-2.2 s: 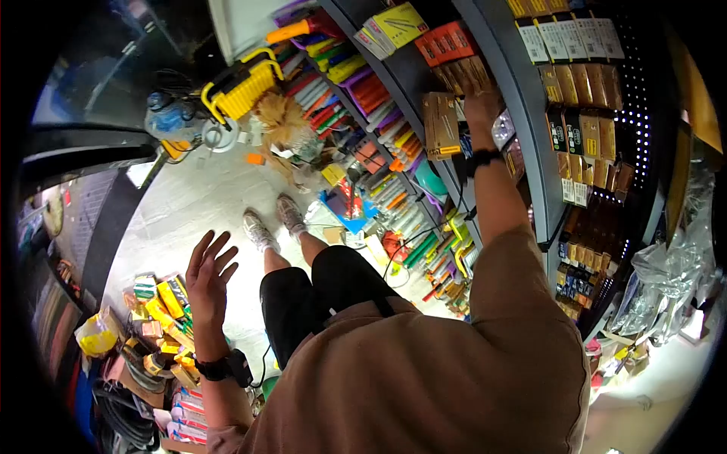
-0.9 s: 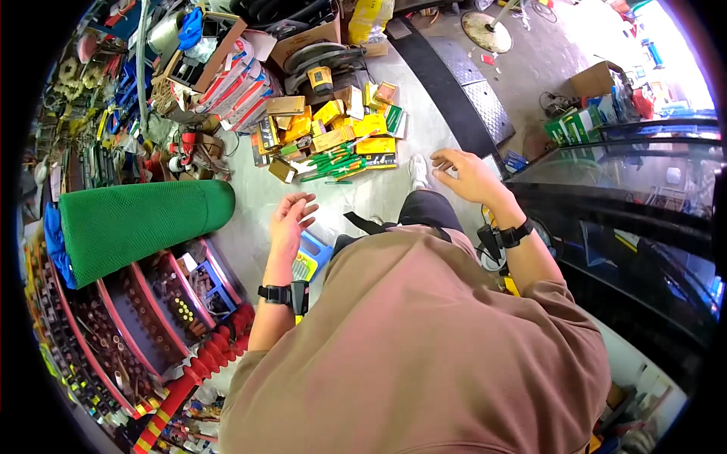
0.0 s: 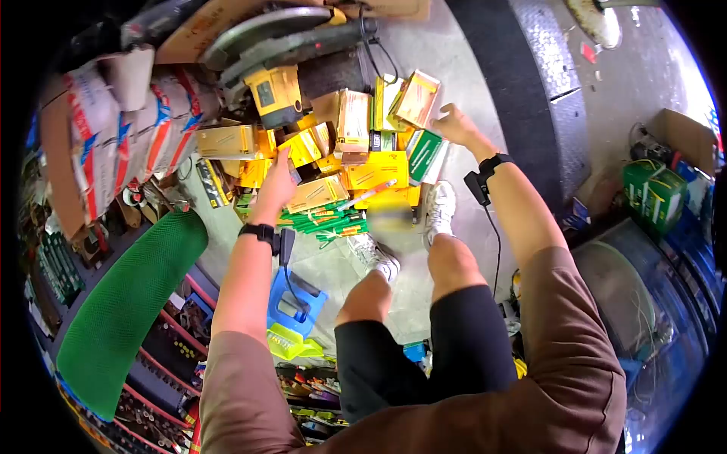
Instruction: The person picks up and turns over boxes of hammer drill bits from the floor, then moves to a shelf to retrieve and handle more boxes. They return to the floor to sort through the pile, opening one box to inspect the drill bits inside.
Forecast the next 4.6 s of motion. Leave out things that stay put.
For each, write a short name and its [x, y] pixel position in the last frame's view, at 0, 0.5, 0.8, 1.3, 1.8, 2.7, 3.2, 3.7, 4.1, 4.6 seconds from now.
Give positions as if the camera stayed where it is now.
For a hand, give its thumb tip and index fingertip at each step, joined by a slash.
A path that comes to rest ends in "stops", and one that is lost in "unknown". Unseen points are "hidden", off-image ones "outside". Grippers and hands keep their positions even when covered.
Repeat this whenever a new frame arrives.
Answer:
brown hammer drill bit box with yellow stripe (10x150): [417, 99] [420, 104] [436, 132] [478, 205] [534, 387] hidden hidden hidden outside outside
yellow H.N.L hammer drill bit box: [300, 148] [307, 147] [306, 150] [304, 173] [220, 289] hidden hidden outside outside outside
long brown drill bit box with yellow end label: [320, 138] [322, 141] [322, 143] [322, 168] [205, 265] hidden hidden hidden hidden hidden
left hand: [290, 178]/[287, 146] [296, 156]/[315, 121] [295, 153]/[316, 126] [296, 163]/[315, 148] [236, 308]/[207, 249] unknown
right hand: [429, 120]/[445, 107] [422, 104]/[425, 106] [443, 138]/[442, 125] [481, 219]/[479, 192] [536, 397]/[542, 346] unknown

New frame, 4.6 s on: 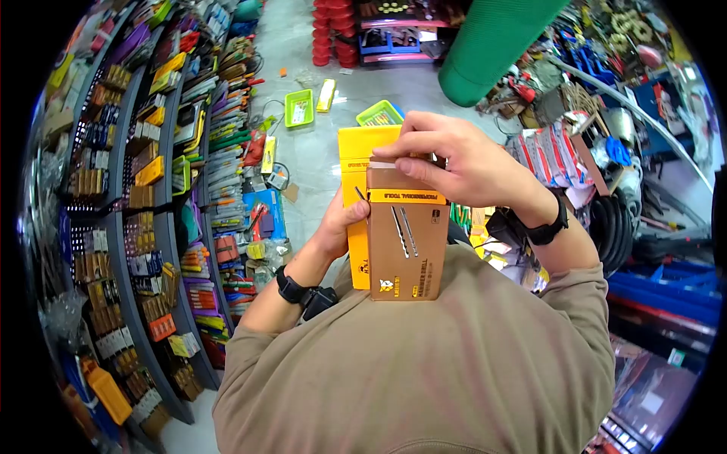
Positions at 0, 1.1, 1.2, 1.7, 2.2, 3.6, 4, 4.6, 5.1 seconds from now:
brown hammer drill bit box with yellow stripe (10x150): [407, 236] [476, 75] [473, 74] [491, 50] [470, 65] [224, 112] [234, 110] [227, 84] [230, 83]
yellow H.N.L hammer drill bit box: [358, 199] [420, 75] [417, 77] [425, 75] [393, 56] [233, 201] [211, 156] [203, 133] [202, 131]
long brown drill bit box with yellow end label: hidden hidden hidden hidden [421, 42] [268, 178] [203, 125] [193, 111] [195, 110]
left hand: [365, 201]/[384, 166] [440, 63]/[408, 58] [435, 65]/[404, 61] [431, 63]/[410, 66] [408, 69]/[403, 75] [218, 201]/[229, 185] [196, 155]/[203, 150] [194, 131]/[196, 135] [192, 130]/[193, 134]
right hand: [407, 163]/[390, 153] [461, 38]/[440, 28] [466, 39]/[438, 23] [498, 33]/[467, 12] [501, 66]/[432, 42] [237, 51]/[209, 83] [216, 70]/[209, 99] [206, 58]/[201, 85] [226, 74]/[207, 77]

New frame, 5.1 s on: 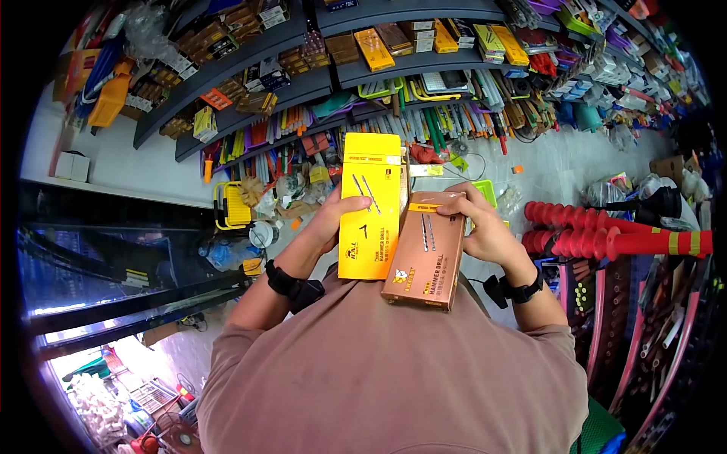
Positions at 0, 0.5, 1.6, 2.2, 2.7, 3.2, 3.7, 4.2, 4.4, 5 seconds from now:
brown hammer drill bit box with yellow stripe (10x150): [426, 252] [437, 244] [461, 163] [453, 155] [441, 161] [436, 163] [441, 163] [453, 161] [459, 166] [483, 150]
yellow H.N.L hammer drill bit box: [370, 207] [384, 206] [369, 156] [410, 171] [400, 156] [406, 154] [412, 153] [426, 157] [433, 163] [446, 169]
long brown drill bit box with yellow end label: [404, 182] [420, 188] [403, 171] [447, 197] [421, 140] hidden hidden hidden hidden hidden
left hand: [367, 198]/[374, 182] [385, 196]/[390, 180] [363, 144]/[377, 147] [407, 163]/[408, 166] [399, 147]/[399, 154] [408, 151]/[407, 153] [414, 150]/[411, 155] [430, 154]/[430, 162] [438, 160]/[436, 166] [453, 153]/[452, 158]
right hand: [447, 231]/[441, 210] [454, 231]/[460, 211] [448, 154]/[454, 134] [458, 130]/[458, 118] [439, 141]/[438, 131] [440, 143]/[440, 131] [446, 144]/[445, 132] [466, 145]/[463, 132] [473, 152]/[470, 136] [492, 129]/[492, 113]

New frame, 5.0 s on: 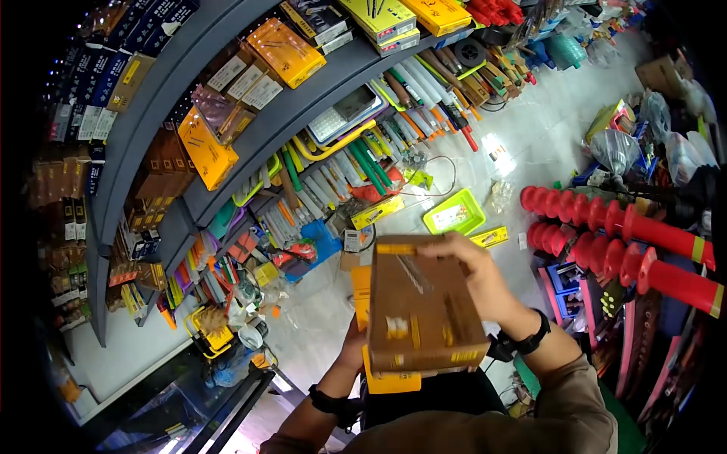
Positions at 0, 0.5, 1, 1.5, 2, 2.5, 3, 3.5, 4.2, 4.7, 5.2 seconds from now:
brown hammer drill bit box with yellow stripe (10x150): [423, 304] [391, 278] [316, 314] [295, 152] [288, 114] stops
yellow H.N.L hammer drill bit box: [370, 346] [375, 368] [295, 406] [245, 420] [253, 399] [247, 396] [241, 393] [231, 412] [251, 447] outside outside
long brown drill bit box with yellow end label: hidden [420, 361] [341, 408] [278, 410] [287, 384] [282, 380] [277, 377] [281, 419] outside outside outside
left hand: [372, 318]/[381, 297] [346, 332]/[363, 310] [266, 395]/[290, 379] [222, 420]/[235, 397] [220, 395]/[235, 371] unknown
right hand: [426, 287]/[418, 249] [416, 273]/[408, 224] [335, 346]/[329, 303] [316, 156]/[321, 125] [296, 130]/[309, 92] [288, 128]/[316, 81] [205, 123]/[237, 86] [213, 364]/[184, 306] [221, 417]/[222, 377] outside outside

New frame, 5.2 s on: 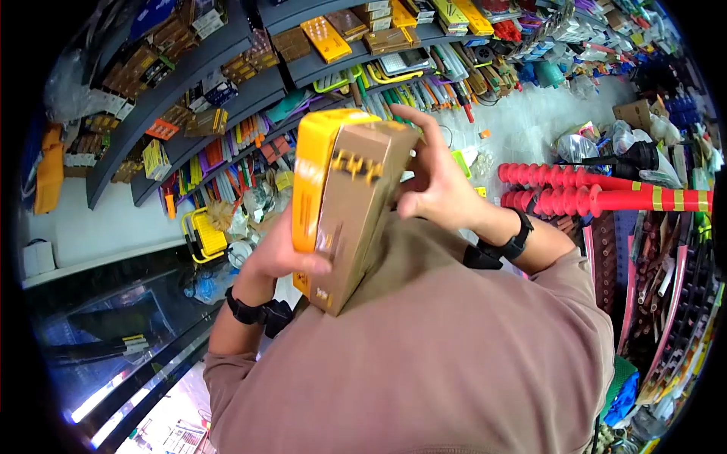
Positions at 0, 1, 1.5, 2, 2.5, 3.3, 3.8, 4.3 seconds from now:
brown hammer drill bit box with yellow stripe (10x150): [391, 41] [391, 41] [391, 41] [391, 41] [391, 41] [389, 40] [376, 43] [375, 44]
yellow H.N.L hammer drill bit box: [315, 187] [577, 131] [596, 127] [561, 71] hidden hidden hidden hidden
long brown drill bit box with yellow end label: [358, 213] [566, 195] [583, 182] [530, 126] [485, 130] [445, 185] [444, 182] [456, 157]
left hand: [327, 266]/[334, 192] [503, 182]/[491, 149] [545, 162]/[509, 142] [519, 140]/[486, 128] [490, 146]/[446, 118] [471, 190]/[426, 192] [471, 188]/[426, 190] [472, 160]/[431, 157]
right hand: [391, 210]/[393, 109] [574, 185]/[550, 100] [586, 170]/[555, 113] [559, 138]/[517, 68] [496, 94]/[467, 89] [405, 39]/[414, 43] [395, 41]/[400, 43] [465, 80]/[430, 107]

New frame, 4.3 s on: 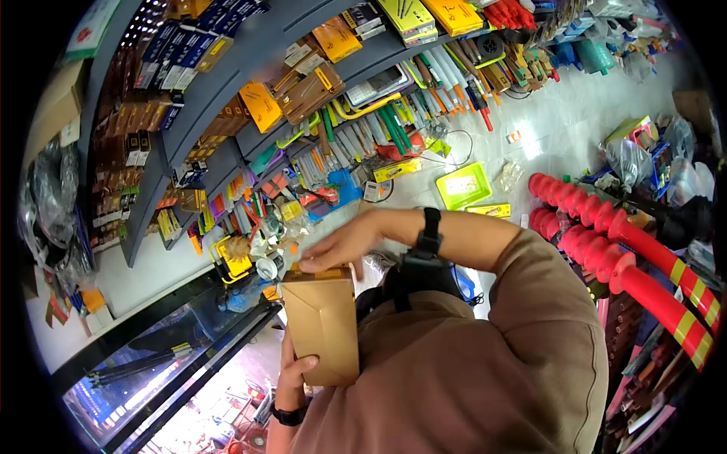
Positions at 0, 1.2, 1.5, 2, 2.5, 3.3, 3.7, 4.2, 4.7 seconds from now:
yellow H.N.L hammer drill bit box: hidden [337, 64] [333, 40] [338, 52] [331, 54] [321, 49] stops
long brown drill bit box with yellow end label: [321, 327] [239, 290] [249, 277] [250, 268] [251, 276] [192, 362] [202, 391] [219, 402] [220, 395]
left hand: [311, 355]/[306, 316] [235, 320]/[232, 281] [245, 311]/[233, 268] [249, 301]/[238, 266] [252, 313]/[239, 268] [239, 348]/[193, 315] [235, 378]/[208, 362] [245, 391]/[227, 378] [242, 387]/[226, 372]
right hand: [300, 264]/[297, 266] [368, 85]/[359, 56] [350, 49]/[344, 25] [344, 58]/[337, 50] [336, 46]/[339, 45] [199, 417]/[129, 371] [200, 421]/[165, 402] [216, 419]/[194, 409] [220, 411]/[197, 397]

